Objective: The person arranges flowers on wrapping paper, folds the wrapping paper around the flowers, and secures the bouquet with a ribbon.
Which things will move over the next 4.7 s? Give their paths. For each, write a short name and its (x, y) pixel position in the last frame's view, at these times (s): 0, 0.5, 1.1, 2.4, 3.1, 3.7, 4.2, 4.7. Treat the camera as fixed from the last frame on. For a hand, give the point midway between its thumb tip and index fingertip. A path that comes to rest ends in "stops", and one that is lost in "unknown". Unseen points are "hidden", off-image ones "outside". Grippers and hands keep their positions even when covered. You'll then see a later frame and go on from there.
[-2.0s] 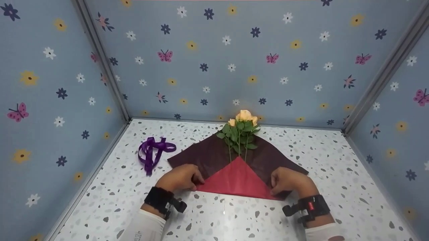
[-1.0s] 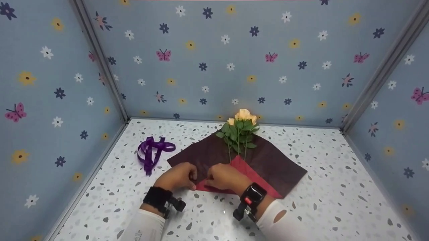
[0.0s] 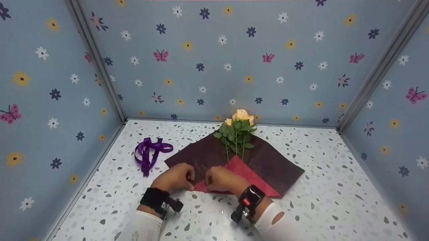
right hand: (202, 187) (206, 187) (221, 188) (255, 192) (276, 193) (279, 192) (278, 186) (257, 176)

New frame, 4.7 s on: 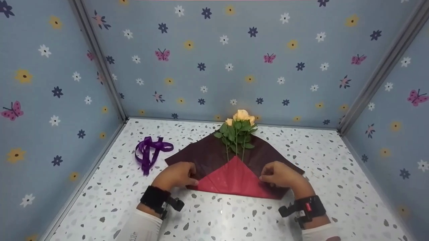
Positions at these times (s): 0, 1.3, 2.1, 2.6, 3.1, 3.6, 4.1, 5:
red and maroon wrapping paper: (235, 165) (239, 165) (242, 164) (251, 164) stops
left hand: (190, 176) (183, 148) (200, 145) (226, 165) (230, 183) (231, 184) (231, 183) (227, 184)
right hand: (257, 177) (253, 179) (254, 178) (254, 177) (260, 173) (253, 157) (237, 177) (230, 184)

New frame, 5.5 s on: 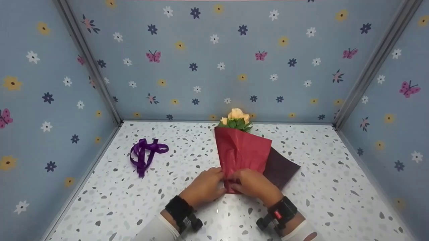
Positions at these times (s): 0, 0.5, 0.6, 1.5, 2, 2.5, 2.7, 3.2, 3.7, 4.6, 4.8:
left hand: (223, 179) (218, 169) (218, 166) (216, 152) (215, 148) (216, 147) (216, 145) (217, 144) (216, 155) (218, 173) (218, 174)
right hand: (225, 181) (225, 181) (225, 180) (225, 183) (227, 188) (227, 187) (227, 187) (227, 186) (227, 186) (228, 188) (229, 190)

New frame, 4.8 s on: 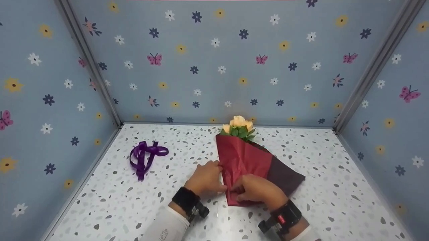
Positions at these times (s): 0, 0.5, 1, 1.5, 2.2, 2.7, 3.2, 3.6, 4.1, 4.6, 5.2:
red and maroon wrapping paper: (250, 168) (246, 165) (245, 163) (246, 164) (247, 164) (248, 164) (247, 163) (235, 161) (237, 161) (239, 161) (232, 161)
left hand: (218, 178) (218, 171) (219, 173) (224, 176) (231, 177) (232, 178) (232, 177) (231, 177) (232, 176) (233, 173) (232, 176)
right hand: (229, 194) (228, 187) (226, 184) (241, 169) (298, 153) (280, 159) (264, 166) (245, 164) (243, 161) (248, 155) (239, 160)

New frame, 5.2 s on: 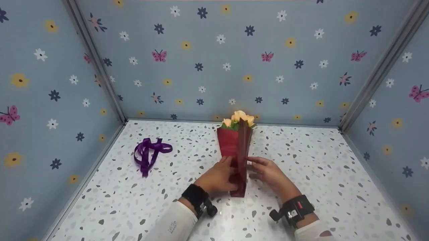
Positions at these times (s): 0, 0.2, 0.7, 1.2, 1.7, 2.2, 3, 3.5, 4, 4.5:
red and maroon wrapping paper: (236, 159) (234, 158) (228, 159) stops
left hand: (236, 174) (229, 169) (195, 151) (222, 163) (225, 170) (230, 175) (235, 178) stops
right hand: (244, 158) (241, 161) (232, 171) (230, 174) (234, 170) (235, 169) (240, 158) (240, 149) (241, 143) (241, 141)

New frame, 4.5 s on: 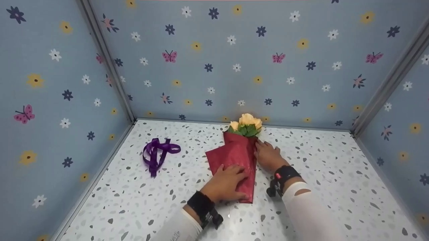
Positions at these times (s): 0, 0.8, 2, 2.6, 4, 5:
red and maroon wrapping paper: (237, 164) (238, 163) (237, 164) (238, 164) (265, 165) (317, 167)
bunch of yellow roses: (246, 127) (246, 127) (246, 127) (247, 128) (272, 129) (319, 132)
left hand: (244, 181) (245, 180) (244, 181) (239, 176) (217, 167) (211, 162)
right hand: (250, 143) (247, 166) (246, 183) (247, 193) (257, 180) (315, 175)

